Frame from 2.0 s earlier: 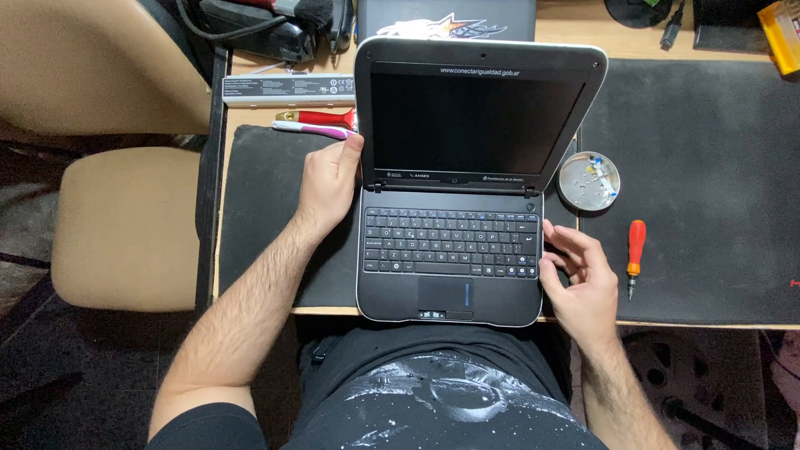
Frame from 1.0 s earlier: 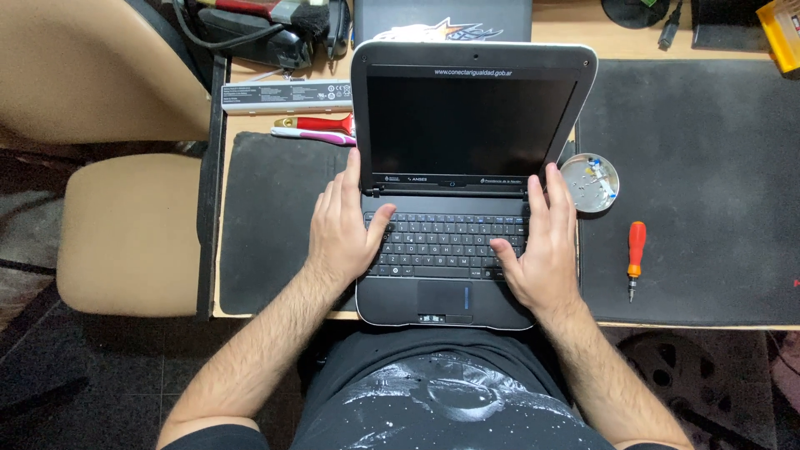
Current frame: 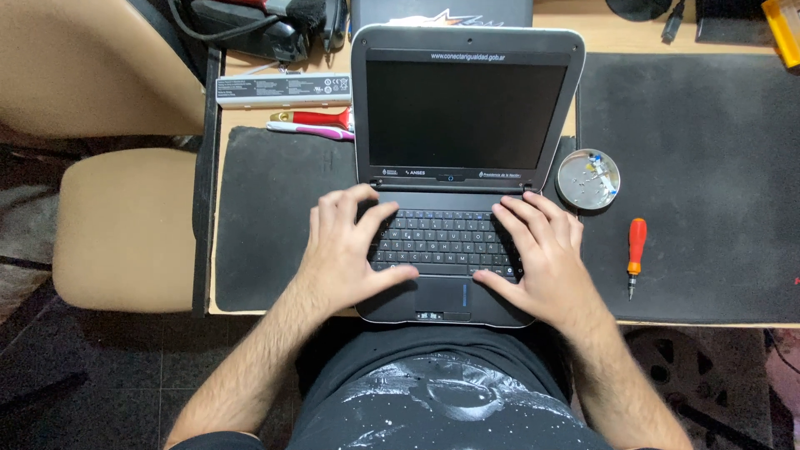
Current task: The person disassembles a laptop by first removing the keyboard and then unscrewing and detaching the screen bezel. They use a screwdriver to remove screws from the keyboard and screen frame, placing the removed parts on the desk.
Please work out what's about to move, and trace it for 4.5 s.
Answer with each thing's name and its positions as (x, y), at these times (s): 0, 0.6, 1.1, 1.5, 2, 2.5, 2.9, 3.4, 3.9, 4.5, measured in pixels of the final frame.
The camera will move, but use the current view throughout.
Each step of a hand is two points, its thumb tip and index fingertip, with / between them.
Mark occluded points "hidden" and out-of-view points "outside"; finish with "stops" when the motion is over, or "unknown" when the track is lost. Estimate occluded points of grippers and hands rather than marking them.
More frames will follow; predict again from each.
black laptop keyboard: (445, 243) (450, 247) (449, 285) stops
red-orange screwdriver: (636, 254) (636, 254) (636, 254) (636, 254) (625, 252) (499, 215) (439, 199) (439, 199) (465, 197) (461, 199)
left hand: (416, 277)/(394, 208) (404, 273)/(402, 213) (385, 291)/(392, 292) (404, 322)/(397, 290) (411, 326)/(423, 247) (416, 325)/(423, 258) stops
right hand: (476, 276)/(492, 207) (500, 269)/(492, 203) (508, 302)/(502, 304) (491, 326)/(489, 314) (619, 263)/(638, 252) (480, 235)/(502, 180) (432, 221)/(442, 183) (429, 219)/(437, 187) (451, 218)/(464, 183) (448, 216)/(460, 186)

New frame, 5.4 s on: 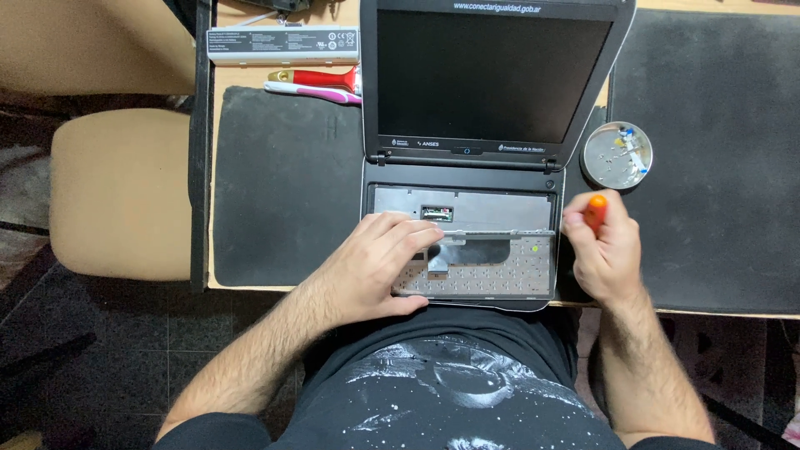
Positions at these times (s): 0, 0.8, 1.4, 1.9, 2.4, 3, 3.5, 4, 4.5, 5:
black laptop keyboard: (469, 265) (286, 185) (264, 180) (264, 180) (264, 180) (264, 180) (264, 180) (264, 180) (264, 180) hidden
grey metal cover plate: (465, 216) (465, 216) (465, 216) (465, 216) (469, 222) (470, 222) (439, 218) (464, 233) (453, 222) (252, 171)
left hand: (424, 300)/(442, 232) (297, 241)/(236, 216) (392, 223)/(352, 171) (425, 220)/(372, 145) (421, 214)/(384, 130) (417, 212)/(409, 142) (386, 203)/(387, 147) (393, 254)/(412, 260) (383, 256)/(387, 220) (242, 222)/(232, 204)
right hand: (572, 210)/(566, 209) (595, 217)/(622, 185) (545, 245)/(554, 222) (506, 269)/(521, 231) (501, 279)/(520, 233) (503, 283)/(518, 240) (507, 275)/(519, 243) (556, 279)/(543, 194) (497, 199)/(532, 148) (356, 280)/(334, 211)

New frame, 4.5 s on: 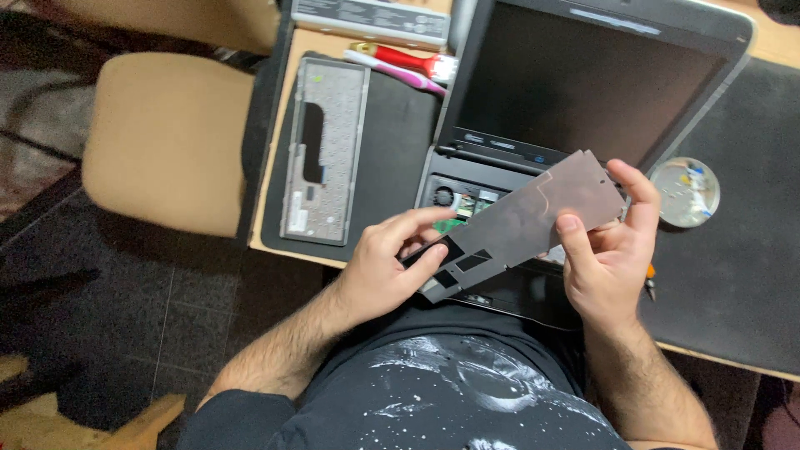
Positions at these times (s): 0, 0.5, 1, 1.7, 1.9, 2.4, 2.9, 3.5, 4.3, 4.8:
black netbook laptop: (548, 157) (548, 157) (548, 157) (548, 157) (548, 157) (548, 157) (548, 157) (548, 157) (542, 159) (509, 198)
black laptop keyboard: (324, 151) hidden hidden (334, 153) (345, 167) (344, 165) (323, 149) stops
red-orange screwdriver: (649, 271) (649, 271) (649, 271) (649, 271) (649, 271) (649, 271) (649, 271) (649, 271) (663, 244) (632, 254)
grey metal cover plate: (515, 228) (328, 140) (332, 144) hidden hidden hidden hidden hidden hidden hidden
left hand: (440, 248)/(453, 214) (300, 189)/(293, 169) (356, 218)/(312, 161) (293, 212)/(306, 177) (307, 218)/(286, 173) (368, 200)/(342, 141) (350, 175)/(327, 124) (402, 193)/(391, 156) (446, 132)/(453, 92) (422, 149)/(435, 114)
right hand: (567, 213)/(613, 170) (415, 267)/(404, 194) (367, 212)/(365, 160) (357, 286)/(331, 226) (395, 311)/(369, 268) (528, 273)/(527, 265) (564, 268)/(562, 266) (585, 262)/(583, 262) (662, 249)/(649, 242) (638, 250)/(619, 242)

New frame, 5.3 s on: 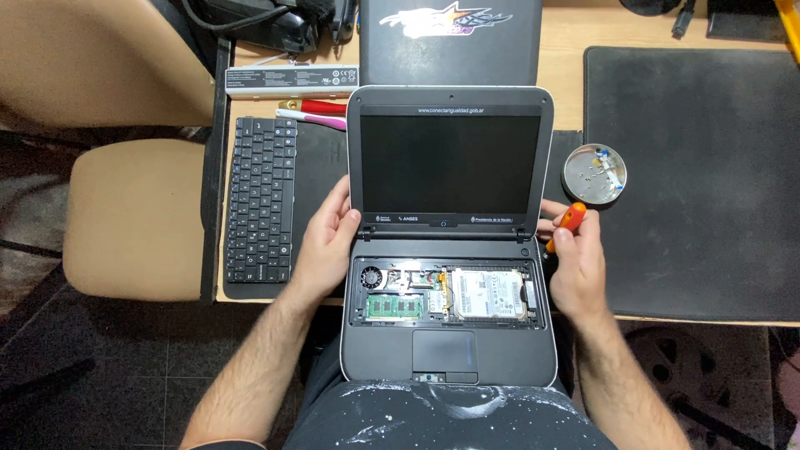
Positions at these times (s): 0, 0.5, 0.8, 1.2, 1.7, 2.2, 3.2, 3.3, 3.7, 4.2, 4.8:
black netbook laptop: (446, 235) (445, 248) (450, 279) (454, 312) stops
red-orange screwdriver: (565, 229) (574, 225) (578, 258) (581, 276) (566, 270) (575, 157) (566, 184) stops
left hand: (356, 210)/(354, 167) (354, 214)/(353, 179) (358, 253)/(358, 217) (364, 289)/(365, 255) (361, 287)/(360, 262) (416, 181)/(413, 176) (415, 185)/(411, 186) stops
right hand: (567, 227)/(559, 224) (582, 224)/(561, 226) (585, 255)/(566, 257) (579, 280)/(566, 279) (562, 275)/(555, 272) (561, 165)/(571, 122) (555, 183)/(550, 176) (555, 183)/(550, 175) (556, 184)/(553, 180) stops

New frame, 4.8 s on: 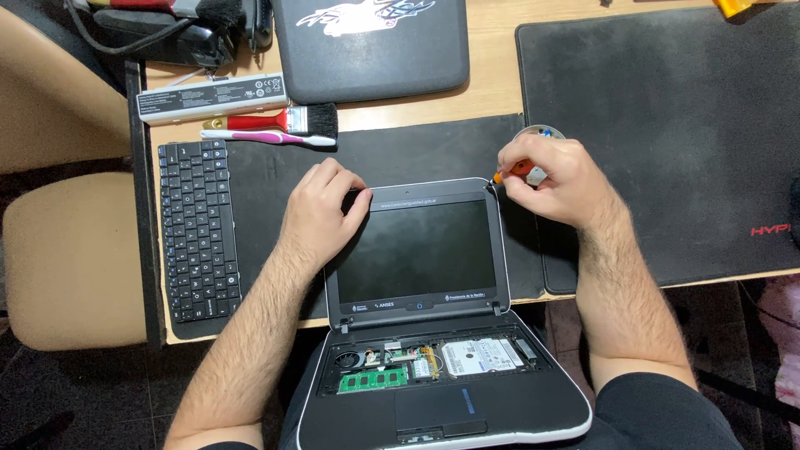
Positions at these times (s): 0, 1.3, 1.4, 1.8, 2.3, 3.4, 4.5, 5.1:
red-orange screwdriver: (514, 171) (514, 157) (516, 159) (515, 164) (510, 170) (513, 163) (546, 125) (572, 96)
left hand: (365, 190)/(358, 191) (329, 208)/(333, 201) (329, 206)/(335, 200) (324, 205)/(331, 198) (321, 203)/(335, 197) (321, 205)/(336, 203) stops
right hand: (504, 172)/(498, 170) (518, 153)/(509, 138) (512, 157)/(522, 138) (514, 166)/(517, 146) (516, 164)/(509, 156) (523, 155)/(502, 142) (556, 105)/(545, 104) (555, 102)/(564, 104)

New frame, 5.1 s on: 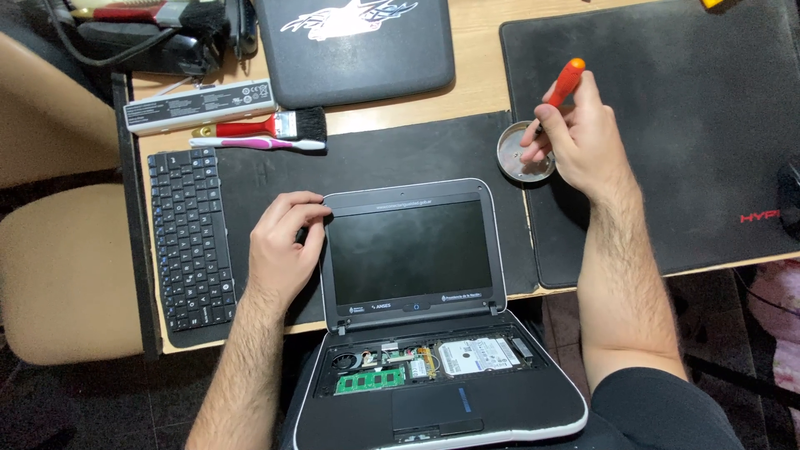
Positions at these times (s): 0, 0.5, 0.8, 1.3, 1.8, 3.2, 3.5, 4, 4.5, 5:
red-orange screwdriver: (558, 95) (358, 171) (313, 176) (318, 184) (306, 186) (313, 184) (325, 185) (316, 185) (320, 175) (320, 178)
right hand: (541, 102)/(550, 104) (358, 193)/(337, 124) (317, 190)/(293, 156) (318, 198)/(302, 170) (313, 186)/(277, 168) (310, 172)/(298, 173) (311, 189)/(312, 168) (310, 180)/(298, 174) (317, 166)/(302, 164) (316, 169)/(303, 167)

